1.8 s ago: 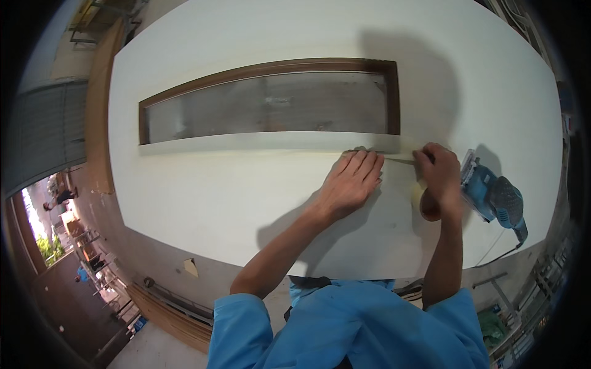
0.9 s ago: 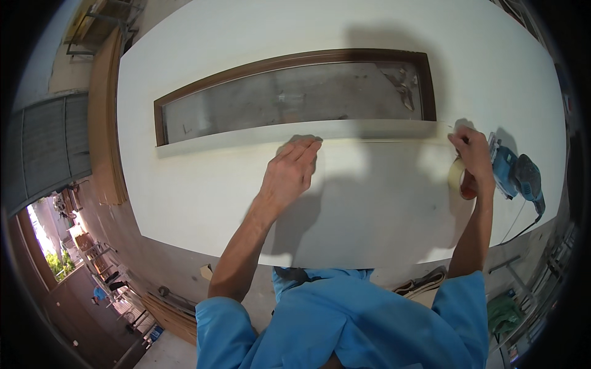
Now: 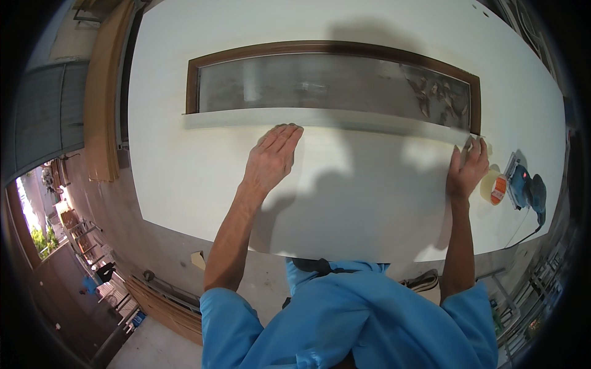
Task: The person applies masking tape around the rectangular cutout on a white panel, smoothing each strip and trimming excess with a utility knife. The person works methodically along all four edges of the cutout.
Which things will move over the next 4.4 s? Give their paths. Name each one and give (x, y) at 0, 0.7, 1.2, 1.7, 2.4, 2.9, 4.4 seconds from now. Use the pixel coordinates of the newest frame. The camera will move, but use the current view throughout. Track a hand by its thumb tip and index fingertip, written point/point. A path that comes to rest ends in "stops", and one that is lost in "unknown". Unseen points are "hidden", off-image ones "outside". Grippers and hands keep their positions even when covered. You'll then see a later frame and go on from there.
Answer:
left hand: (288, 142)/(299, 129) (221, 139)/(225, 127) (193, 140)/(195, 127) (247, 147)/(237, 130) (310, 145)/(312, 129) (305, 145)/(308, 128) (398, 140)/(407, 138)
right hand: (458, 149)/(474, 137) (464, 150)/(476, 139) (466, 149)/(477, 138) (462, 154)/(475, 139) (349, 159)/(351, 143) (417, 161)/(418, 146) (458, 169)/(471, 162)

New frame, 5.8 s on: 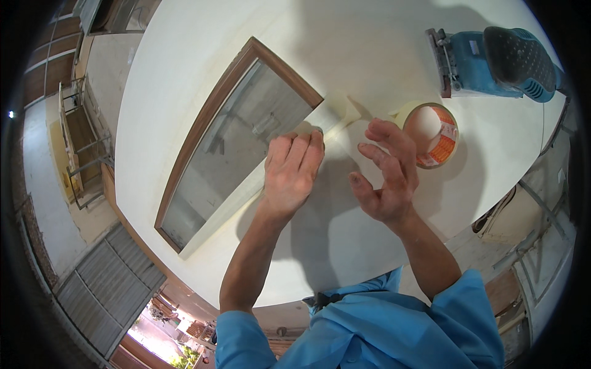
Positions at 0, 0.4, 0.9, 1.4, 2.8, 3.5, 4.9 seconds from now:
masking tape roll with orange core: (425, 135) (425, 135) (425, 135) (425, 135) (425, 135) (425, 135) (220, 335)
left hand: (317, 143)/(319, 133) (304, 152)/(305, 143) (311, 145)/(313, 135) (331, 129)/(334, 122) (264, 182)/(266, 181) (237, 202)/(235, 200) (228, 341)/(219, 341)
right hand: (348, 171)/(362, 144) (345, 173)/(363, 146) (350, 174)/(363, 150) (352, 173)/(366, 150) (365, 160)/(374, 167) (376, 146)/(385, 156) (224, 341)/(221, 338)

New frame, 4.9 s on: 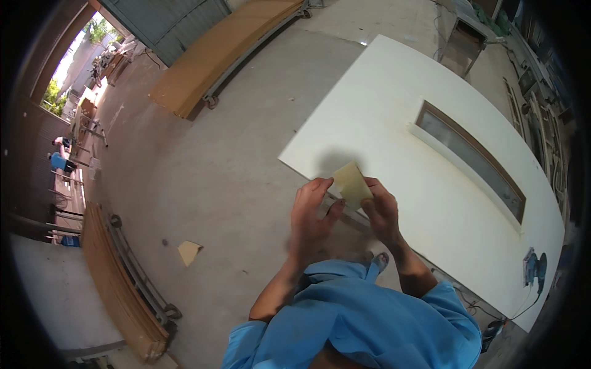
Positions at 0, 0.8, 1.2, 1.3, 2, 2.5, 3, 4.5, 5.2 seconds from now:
masking tape roll with orange core: (352, 185) (244, 83) (298, 77) (299, 70) (352, 66) (388, 81) (415, 76) (384, 67) (379, 75)
left hand: (336, 203)/(329, 183) (236, 83)/(237, 88) (285, 45)/(297, 44) (292, 41)/(308, 40) (367, 52)/(369, 56) (405, 81)/(397, 82) (407, 77)/(399, 79) (393, 64)/(394, 66) (395, 61)/(392, 60)
right hand: (361, 200)/(355, 191) (248, 86)/(253, 96) (318, 73)/(304, 69) (321, 65)/(306, 61) (369, 78)/(365, 74) (433, 168)/(446, 179) (483, 204)/(491, 210) (380, 61)/(384, 73) (373, 75)/(374, 85)

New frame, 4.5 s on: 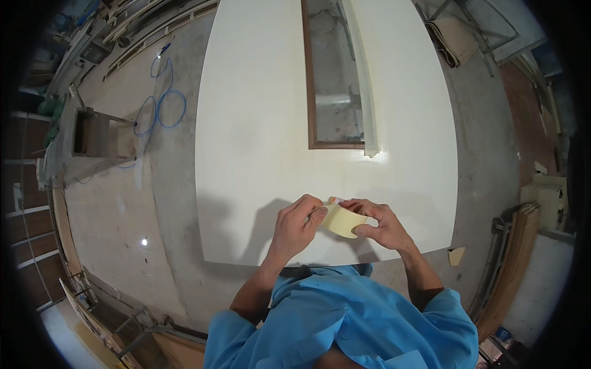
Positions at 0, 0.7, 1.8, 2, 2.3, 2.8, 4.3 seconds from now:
masking tape roll with orange core: (344, 221) (349, 222) (389, 144) (389, 145) (388, 145) (388, 149) (404, 156)
left hand: (325, 212)/(321, 209) (298, 212)/(294, 219) (311, 141)/(306, 147) (311, 142)/(306, 147) (306, 142)/(303, 144) (308, 145)/(302, 146) (382, 181)/(384, 155)
right hand: (355, 231)/(347, 214) (339, 227)/(350, 217) (380, 145)/(393, 143) (381, 145)/(392, 143) (383, 144)/(392, 142) (379, 148)/(392, 149) (396, 145)/(403, 147)

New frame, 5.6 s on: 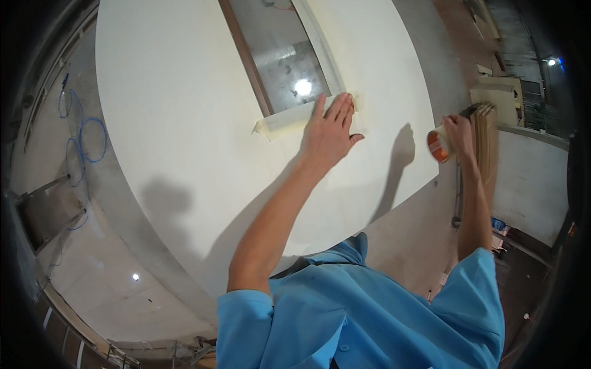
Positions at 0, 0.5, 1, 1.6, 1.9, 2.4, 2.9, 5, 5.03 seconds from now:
masking tape roll with orange core: (441, 144) (393, 153) (385, 151) (377, 153) (386, 161) (351, 190) (147, 318) outside outside
left hand: (361, 136)/(349, 104) (325, 153)/(315, 124) (298, 144)/(299, 124) (273, 148)/(276, 131) (253, 156)/(251, 137) (259, 181)/(247, 162) (158, 316)/(133, 294) outside outside
right hand: (445, 118)/(444, 125) (399, 125)/(396, 134) (387, 126)/(387, 137) (382, 130)/(378, 139) (390, 141)/(386, 147) (353, 187)/(347, 178) (150, 317)/(135, 303) outside outside

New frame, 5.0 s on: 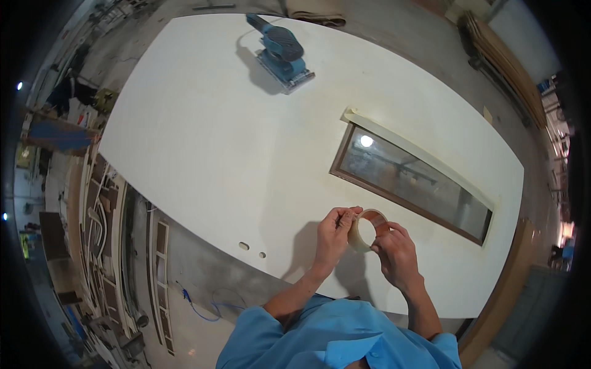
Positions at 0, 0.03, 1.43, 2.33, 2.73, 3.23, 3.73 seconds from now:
masking tape roll with orange core: (368, 231) (369, 228) (340, 161) (336, 140) (341, 141) (327, 175) (317, 191)
left hand: (351, 211)/(356, 211) (350, 208)/(355, 208) (381, 114)/(377, 114) (362, 105)/(359, 103) stops
right hand: (371, 253)/(377, 249) (370, 250)/(377, 247) (339, 158)/(333, 156) (333, 145)/(333, 148) (339, 140)/(336, 146) (329, 165)/(319, 173) (320, 181)/(312, 194)

